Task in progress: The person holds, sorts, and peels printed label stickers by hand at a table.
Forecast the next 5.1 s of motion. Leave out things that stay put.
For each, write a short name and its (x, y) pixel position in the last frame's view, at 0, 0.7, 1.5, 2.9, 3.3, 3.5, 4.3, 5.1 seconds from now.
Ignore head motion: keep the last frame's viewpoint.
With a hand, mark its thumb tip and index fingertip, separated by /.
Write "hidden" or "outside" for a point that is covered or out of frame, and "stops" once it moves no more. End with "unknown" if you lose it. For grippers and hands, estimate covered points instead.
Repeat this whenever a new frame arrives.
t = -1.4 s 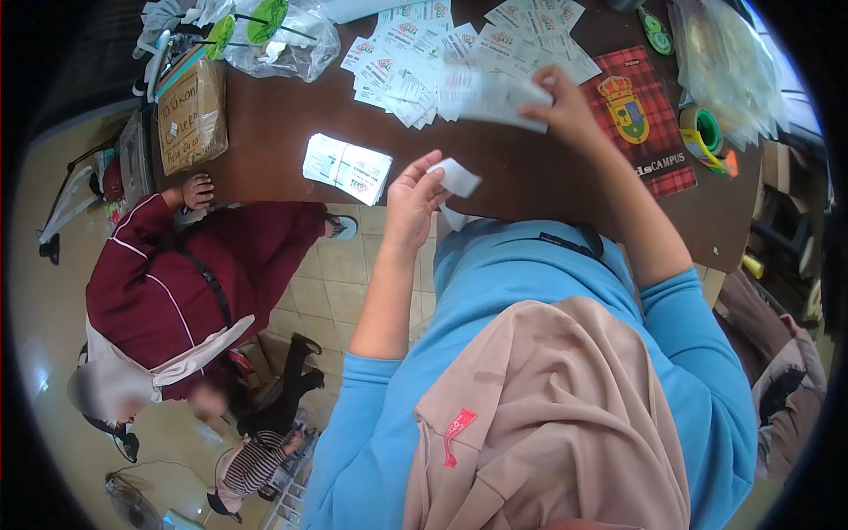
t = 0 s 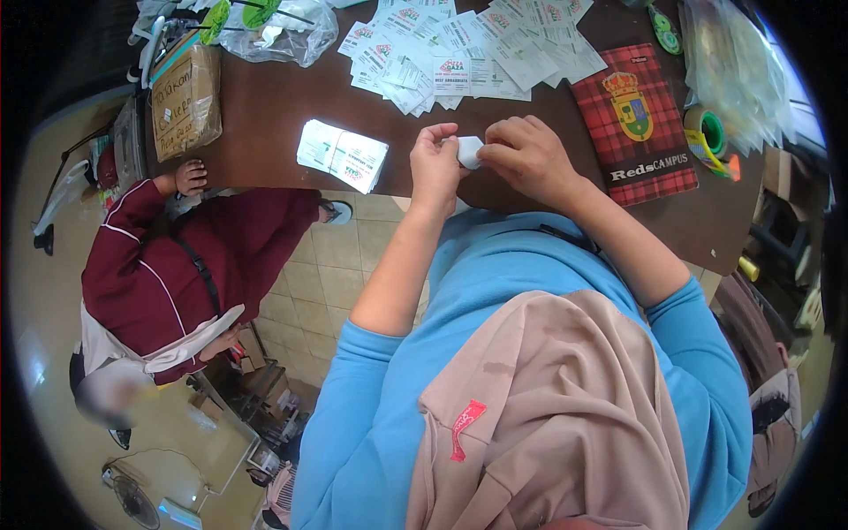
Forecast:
white sticker backing strip: (469, 152) (463, 175) (456, 197) (498, 141) (448, 144) (436, 163) hidden hidden
printed label sheet: (480, 76) (469, 71) (471, 96) (457, 40) (474, 60) stops
bunch of printed label sheets: (541, 40) (541, 40) (541, 40) (519, 22) (528, 18) (518, 39) (417, 200) (399, 221)
left hand: (457, 137)/(454, 127) (466, 126)/(466, 97) (442, 173)/(445, 149) (489, 111)/(464, 62) (438, 128)/(439, 107) (428, 140)/(437, 126) (360, 174)/(397, 142) (323, 172)/(353, 140)
right hand: (494, 160)/(493, 155) (491, 85)/(493, 65) (492, 101)/(486, 74) (517, 45)/(555, 19) (548, 35)/(551, 26) (531, 53)/(532, 40) (472, 197)/(465, 182) (455, 217)/(454, 203)

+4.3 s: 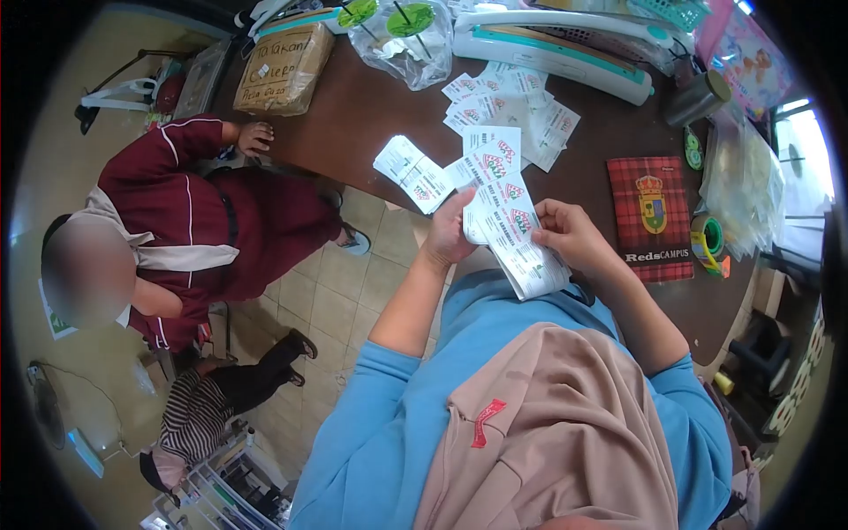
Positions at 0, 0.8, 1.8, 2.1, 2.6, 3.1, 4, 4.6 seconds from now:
bunch of printed label sheets: (507, 212) (488, 223) (492, 201) (483, 206) (481, 207) (479, 212) (475, 225) (481, 223)
left hand: (463, 181)/(495, 171) (430, 169)/(459, 157) (478, 188)/(487, 175) (463, 188)/(476, 175) (466, 191)/(478, 177) (465, 194)/(476, 181) (455, 210)/(464, 196) (458, 205)/(469, 193)
right hand: (533, 233)/(529, 221) (517, 243)/(515, 235) (537, 269)/(532, 226) (618, 377)/(604, 375) (762, 456)/(773, 447) (687, 491)/(706, 488) (721, 392)/(737, 408) (664, 444)/(685, 413)

